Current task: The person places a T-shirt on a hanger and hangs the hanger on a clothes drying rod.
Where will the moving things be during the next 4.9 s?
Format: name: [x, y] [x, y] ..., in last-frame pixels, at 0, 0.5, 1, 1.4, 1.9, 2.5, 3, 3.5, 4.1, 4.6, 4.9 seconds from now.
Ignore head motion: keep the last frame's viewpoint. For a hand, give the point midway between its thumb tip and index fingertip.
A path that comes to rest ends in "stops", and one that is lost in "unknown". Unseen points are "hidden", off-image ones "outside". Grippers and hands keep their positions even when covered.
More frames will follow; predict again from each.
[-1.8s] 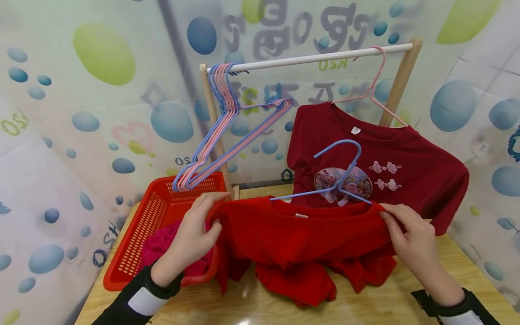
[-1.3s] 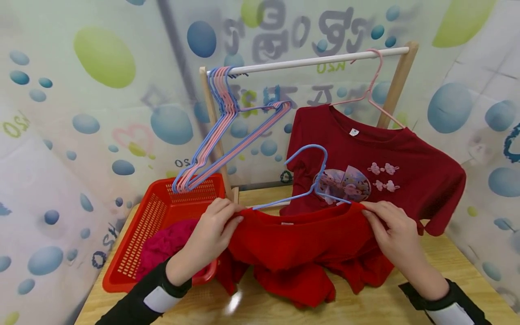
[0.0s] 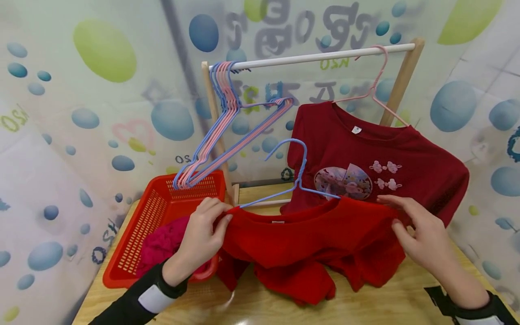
bright red T-shirt: [307, 242] [304, 242] [312, 229] [327, 219] [339, 204] [344, 180] [342, 176] [339, 180] [338, 182] [349, 178] [349, 178]
blue wire hanger: [299, 182] [312, 188] [332, 174] [355, 155] [369, 127] [370, 91] [363, 86] [354, 92] [345, 96] stops
left hand: [240, 214] [247, 210] [235, 208] [230, 215] [212, 210] [208, 212] [204, 213] stops
right hand: [392, 210] [374, 220] [389, 216] [405, 208] [410, 185] [410, 143] [403, 133] [398, 135] [394, 128] [340, 128] [301, 131]

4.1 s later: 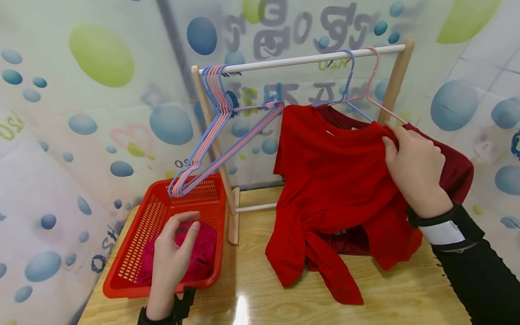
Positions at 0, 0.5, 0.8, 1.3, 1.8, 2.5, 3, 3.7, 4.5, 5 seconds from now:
bright red T-shirt: [340, 184] [350, 180] stops
blue wire hanger: hidden hidden hidden [235, 111] [234, 111] [236, 113] [241, 110] [260, 123] [277, 154] [286, 180]
left hand: [205, 218] [202, 219] [202, 219] [203, 222] [198, 223] [195, 222] [195, 222] [196, 222] [198, 222] [202, 222]
right hand: [394, 128] [340, 129] [301, 133] [247, 134] [223, 139] [224, 136] [232, 125] [251, 145] [282, 190] [299, 214]

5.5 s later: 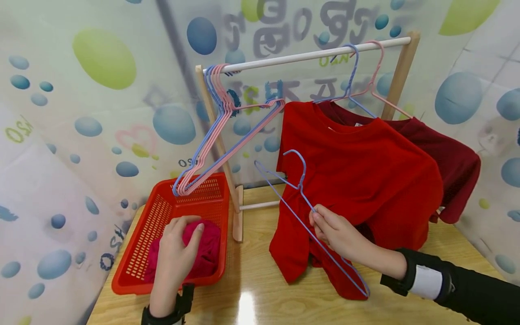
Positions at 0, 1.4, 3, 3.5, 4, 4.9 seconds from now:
blue wire hanger: [301, 187] [325, 200] [347, 208] [352, 206] [359, 201] [379, 191]
magenta T-shirt: [202, 251] [202, 251] hidden [187, 247] [187, 242] [263, 216]
right hand: [318, 221] [349, 219] [369, 226] [373, 225] [381, 223] [399, 216]

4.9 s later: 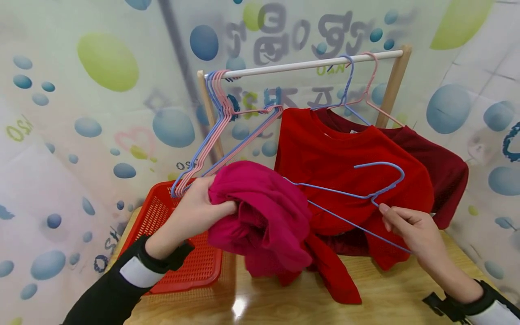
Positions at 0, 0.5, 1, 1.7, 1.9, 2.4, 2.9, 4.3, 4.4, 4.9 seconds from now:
blue wire hanger: [373, 196] [375, 199] [372, 201] [369, 202] [369, 202] [379, 201] [389, 199] [390, 216] [389, 216] [385, 218]
magenta T-shirt: [262, 217] [268, 242] [275, 249] [276, 248] [275, 248] [274, 246] [262, 239] [256, 240] stops
left hand: [239, 203] [266, 214] [270, 228] [258, 251] [254, 263] [256, 234] [253, 194] [250, 193] [250, 194] [255, 198]
right hand: [392, 220] [394, 222] [391, 224] [389, 224] [389, 225] [396, 225] [403, 220] [407, 238] stops

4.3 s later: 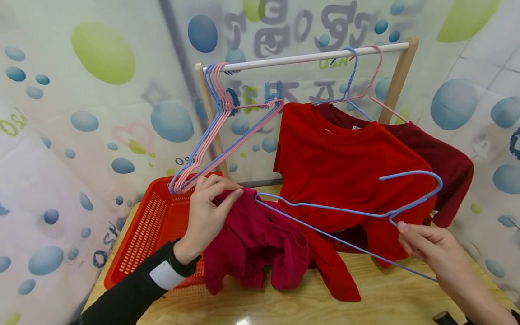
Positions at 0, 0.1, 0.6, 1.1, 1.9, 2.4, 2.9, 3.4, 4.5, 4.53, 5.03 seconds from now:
blue wire hanger: [392, 215] [391, 215] [388, 217] [384, 219] [373, 221] [368, 222] [365, 224] [360, 224] [344, 223] [344, 223] [338, 223]
magenta T-shirt: [255, 238] [255, 238] [258, 241] [262, 244] [268, 246] [271, 250] [275, 250] stops
left hand: [249, 190] [250, 191] [255, 196] [262, 203] [271, 216] [275, 226] [281, 230] [281, 231] [287, 233] [287, 233] [292, 232]
right hand: [409, 238] [409, 238] [407, 240] [403, 242] [395, 243] [391, 244] [387, 245] [384, 245] [368, 242] [368, 242] [364, 241]

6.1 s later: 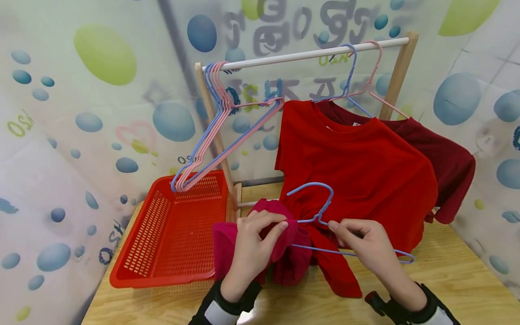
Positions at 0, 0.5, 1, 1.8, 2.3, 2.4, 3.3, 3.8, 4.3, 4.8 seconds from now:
blue wire hanger: [318, 218] [313, 216] [294, 204] [275, 198] [268, 199] [266, 200] [245, 189] [245, 189] [253, 199] [257, 202]
magenta T-shirt: [278, 247] [277, 247] [270, 243] [270, 240] [278, 241] [280, 241] [296, 234] [305, 235] [315, 238] [320, 240]
left hand: [296, 223] [292, 221] [277, 214] [262, 211] [254, 215] [253, 215] [241, 213] [242, 215] [247, 220] [250, 224]
right hand: [342, 234] [333, 229] [313, 264] [325, 234] [351, 218] [355, 216] [379, 200] [397, 196] [415, 204] [417, 209]

